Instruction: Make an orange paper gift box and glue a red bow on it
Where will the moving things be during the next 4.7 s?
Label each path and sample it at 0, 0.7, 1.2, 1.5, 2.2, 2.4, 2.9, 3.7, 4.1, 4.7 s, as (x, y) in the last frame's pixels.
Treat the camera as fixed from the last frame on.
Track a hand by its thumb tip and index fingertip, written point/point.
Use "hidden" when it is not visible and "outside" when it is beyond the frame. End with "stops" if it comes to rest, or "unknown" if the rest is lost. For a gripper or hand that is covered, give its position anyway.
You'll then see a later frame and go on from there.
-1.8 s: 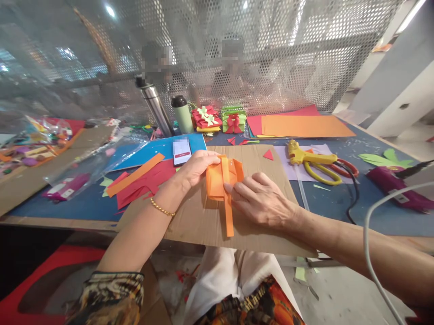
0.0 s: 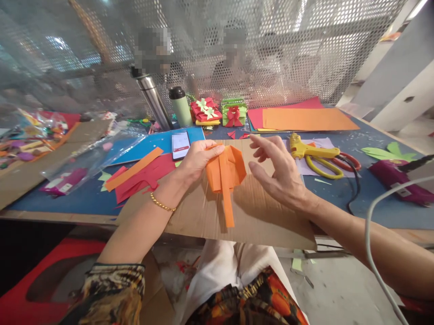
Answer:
orange folded paper gift box: (226, 169) (229, 169) (230, 170) (233, 169) (237, 166) (234, 167) (234, 159) (234, 171) (237, 172) (244, 170)
narrow orange paper strip: (227, 199) (234, 198) (236, 199) (240, 195) (257, 188) (258, 186) (258, 179) (273, 185) (275, 188) (273, 180)
left hand: (224, 145)/(216, 149) (223, 144)/(215, 150) (226, 144)/(217, 151) (232, 146)/(223, 149) (231, 148)/(224, 151) (229, 147)/(223, 152) (227, 142)/(220, 147) (232, 171)/(228, 164) (238, 171)/(239, 128) (241, 169)/(236, 163)
right hand: (245, 161)/(239, 133) (219, 186)/(223, 162) (222, 184)/(223, 169) (224, 182)/(225, 165) (235, 182)/(234, 168) (235, 180)/(233, 167) (235, 175)/(231, 161) (243, 178)/(229, 162) (243, 175)/(230, 153) (246, 169)/(243, 155)

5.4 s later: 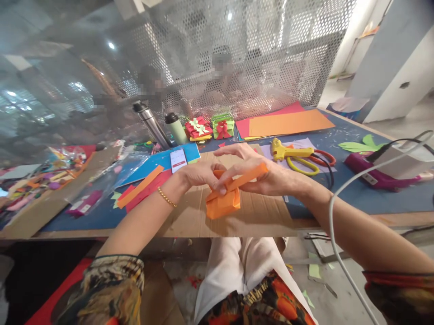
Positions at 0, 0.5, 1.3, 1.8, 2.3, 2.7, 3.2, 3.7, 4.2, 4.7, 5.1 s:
orange folded paper gift box: (223, 200) (226, 169) (232, 175) (234, 169) (236, 173) (237, 174) (234, 174) (235, 174) (238, 175) (238, 176) (232, 172)
narrow orange paper strip: (247, 177) (249, 138) (243, 139) (254, 146) (247, 143) (244, 143) (249, 149) (250, 148) (253, 149) (253, 151) (243, 147)
yellow hot glue gun: (285, 152) (285, 152) (285, 152) (285, 152) (285, 152) (285, 152) (285, 152) (284, 153) (263, 155) (254, 147) (254, 147)
scissors with red and yellow handles: (307, 161) (307, 161) (307, 161) (307, 161) (307, 161) (307, 161) (307, 161) (307, 161) (307, 161) (298, 156) (296, 134)
left hand: (222, 197)/(221, 187) (216, 150)/(222, 144) (233, 167)/(231, 164) (230, 165)/(232, 168) (234, 168)/(231, 176) (234, 171)/(235, 174) (232, 166)/(230, 170) (230, 166)/(224, 174) (233, 167)/(230, 172) (234, 167)/(233, 172) (233, 165)/(230, 169)
right hand: (224, 185)/(213, 185) (231, 159)/(235, 162) (237, 140)/(243, 147) (235, 156)/(238, 161) (232, 149)/(245, 162) (229, 150)/(247, 166) (276, 156)/(280, 168) (286, 156)/(292, 156) (269, 157)/(274, 158) (289, 155)/(296, 153) (289, 141)/(293, 127)

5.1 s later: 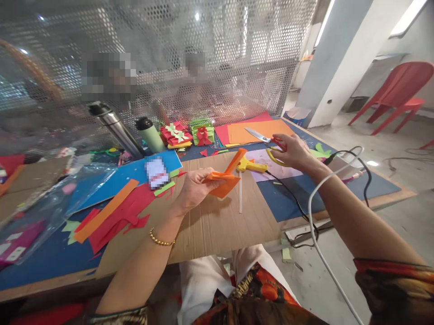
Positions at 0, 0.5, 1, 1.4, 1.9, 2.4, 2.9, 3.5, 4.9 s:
orange folded paper gift box: (222, 184) (207, 173) (213, 179) (212, 179) (212, 177) (212, 177) (216, 179) (215, 181) (217, 189)
narrow orange paper strip: (235, 162) (214, 144) (225, 150) (225, 150) (225, 150) (229, 168) stops
scissors with red and yellow handles: (270, 143) (246, 163) (246, 167) (246, 169) (246, 170) (246, 169) (264, 156) (266, 159) (266, 159)
left hand: (223, 177)/(220, 180) (205, 165)/(202, 165) (210, 173)/(205, 177) (209, 173)/(206, 177) (210, 171)/(206, 175) (207, 169)/(203, 177) (213, 172)/(208, 177) (219, 174)/(216, 176) (222, 187)/(225, 180)
right hand: (264, 149)/(266, 136) (237, 180)/(235, 165) (237, 186)/(235, 172) (237, 186)/(235, 173) (238, 187)/(235, 175) (234, 182)/(235, 172) (260, 155)/(262, 153) (219, 168)/(218, 171) (221, 180)/(224, 187)

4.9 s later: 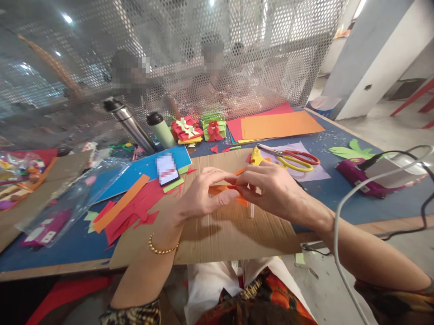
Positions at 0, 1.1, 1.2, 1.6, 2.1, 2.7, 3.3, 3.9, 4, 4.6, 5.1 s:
orange folded paper gift box: (227, 191) (219, 183) (217, 185) (221, 178) (222, 180) (223, 176) (220, 174) (215, 171) stops
yellow hot glue gun: (256, 158) (256, 158) (256, 158) (256, 158) (256, 158) (256, 158) (259, 161) (259, 151) (255, 159) (251, 170) (251, 170)
left hand: (233, 190)/(236, 182) (222, 160)/(225, 159) (218, 167)/(222, 156) (216, 179)/(221, 177) (220, 178)/(223, 178) (216, 171)/(217, 173) (211, 171)/(214, 172) (209, 166)/(211, 168) (208, 165)/(210, 169) (210, 165)/(211, 168) (210, 165)/(206, 173)
right hand: (232, 181)/(235, 189) (229, 166)/(229, 173) (230, 165)/(230, 171) (232, 170)/(231, 180) (232, 170)/(232, 180) (273, 137)/(273, 143) (262, 164)/(262, 164) (253, 158)/(261, 161) (246, 167)/(257, 170) (243, 183)/(250, 177) (243, 183)/(252, 177)

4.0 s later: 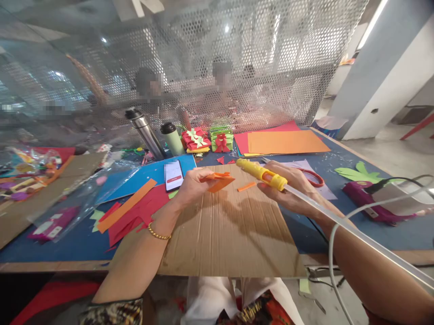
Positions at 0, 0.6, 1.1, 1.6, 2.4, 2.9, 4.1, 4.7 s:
yellow hot glue gun: (262, 174) (257, 185) stops
right hand: (252, 180)/(262, 184) (248, 196)/(255, 191) stops

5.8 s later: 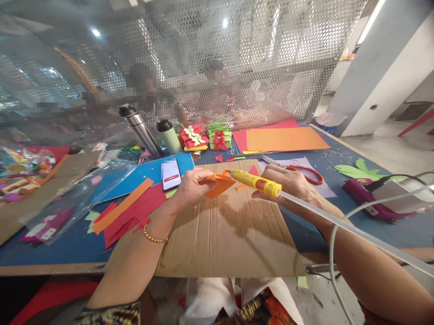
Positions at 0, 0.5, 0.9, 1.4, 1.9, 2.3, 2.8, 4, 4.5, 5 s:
orange folded paper gift box: (218, 184) (218, 184) (216, 182) (219, 185) (226, 192) (226, 193) (226, 194) (227, 199) (227, 202) (229, 207)
yellow hot glue gun: (256, 182) (257, 182) (270, 166) (278, 175) (292, 178) stops
left hand: (213, 178)/(210, 186) (215, 177)/(211, 184) (211, 175)/(213, 177) (215, 177)/(213, 180) (221, 186)/(220, 189) (221, 187)/(220, 191) (217, 188)/(219, 192) (220, 192)/(221, 200) (218, 196)/(216, 204) (217, 200)/(221, 207)
right hand: (248, 191)/(257, 190) (247, 190)/(255, 190) (259, 172)/(271, 176) (273, 174)/(272, 170) (225, 182)/(229, 187) (228, 186)/(232, 190) (226, 190)/(229, 191) (227, 192)/(231, 198) (232, 195)/(239, 204) (236, 201)/(241, 205)

